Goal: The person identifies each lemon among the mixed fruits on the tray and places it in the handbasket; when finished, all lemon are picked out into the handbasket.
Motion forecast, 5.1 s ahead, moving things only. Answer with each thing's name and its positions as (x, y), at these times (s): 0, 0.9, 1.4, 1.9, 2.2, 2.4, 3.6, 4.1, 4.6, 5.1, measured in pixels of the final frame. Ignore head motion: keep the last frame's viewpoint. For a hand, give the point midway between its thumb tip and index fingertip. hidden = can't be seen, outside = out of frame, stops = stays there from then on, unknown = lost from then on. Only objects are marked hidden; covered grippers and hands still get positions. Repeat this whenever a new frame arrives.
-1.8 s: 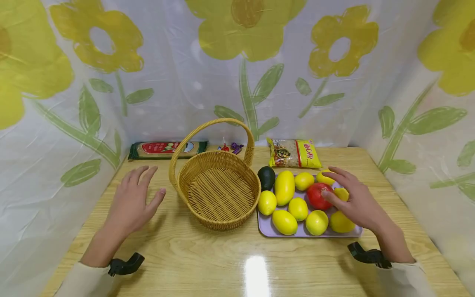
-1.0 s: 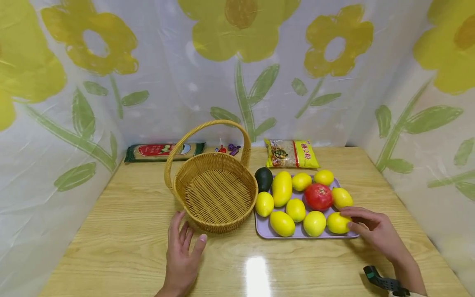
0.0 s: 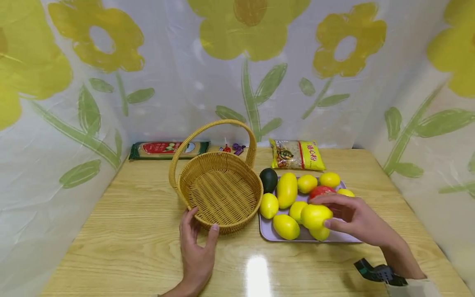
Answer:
yellow lemon: (317, 217) (222, 191) stops
yellow lemon: (330, 180) (330, 180) (330, 180) (329, 181) (327, 174) (317, 168) (208, 203) stops
yellow lemon: (346, 195) (346, 195) (346, 195) (346, 195) (346, 195) (346, 195) hidden (347, 201) (350, 218) (336, 209)
right hand: (311, 212) (240, 202) (320, 165) (322, 178) (321, 172) (313, 167) (284, 184) (334, 193) (344, 213) (333, 204)

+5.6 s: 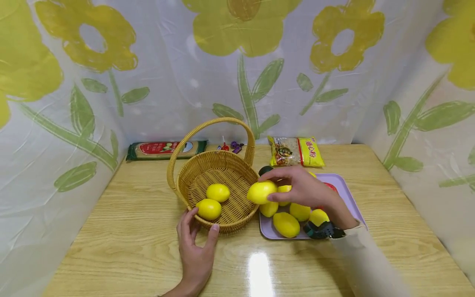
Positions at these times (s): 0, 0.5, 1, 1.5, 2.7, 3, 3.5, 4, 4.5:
yellow lemon: (262, 193) (222, 212) stops
yellow lemon: (307, 181) (307, 181) (307, 181) (306, 181) (253, 197) (235, 212) (205, 208) stops
yellow lemon: (319, 219) (319, 219) (319, 219) (319, 219) (319, 219) (319, 219) (319, 219) (329, 226) (343, 223)
right hand: (257, 190) (231, 203) (292, 166) (298, 176) (247, 193) (229, 208) (261, 211) (316, 223) (329, 220)

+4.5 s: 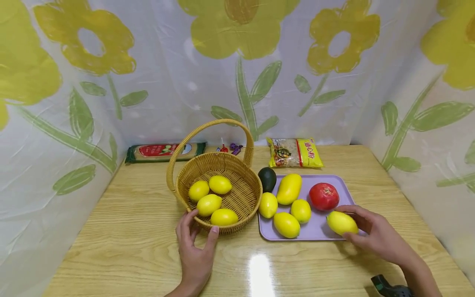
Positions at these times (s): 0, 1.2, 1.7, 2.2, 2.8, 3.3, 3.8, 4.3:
yellow lemon: (342, 224) (223, 216) (236, 203) stops
yellow lemon: (301, 211) (301, 211) (301, 211) (301, 211) (304, 218) (291, 204) (235, 211) (224, 216)
right hand: (329, 221) (216, 210) (263, 206) (313, 206) (300, 216) (289, 202) (228, 206) (237, 208)

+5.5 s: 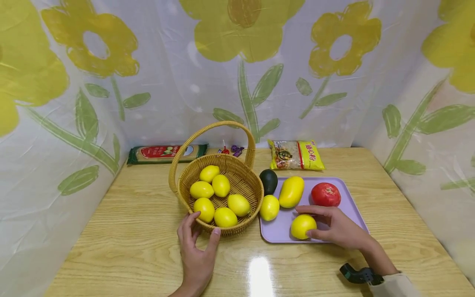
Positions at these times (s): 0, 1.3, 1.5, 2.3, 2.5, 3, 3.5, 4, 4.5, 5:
yellow lemon: (304, 227) (280, 198) (263, 191) (239, 183) stops
yellow lemon: (269, 208) (269, 208) (269, 208) (269, 208) (269, 208) (273, 222) (271, 222) (270, 194) (248, 188) (248, 189)
left hand: (205, 219) (205, 218) (205, 219) (205, 219) (205, 219) (205, 219) (205, 219) (205, 219) (204, 219) (179, 206)
right hand: (295, 221) (279, 195) (261, 189) (260, 189) (266, 194) (273, 218) (270, 220) (264, 193) (242, 188) (251, 183)

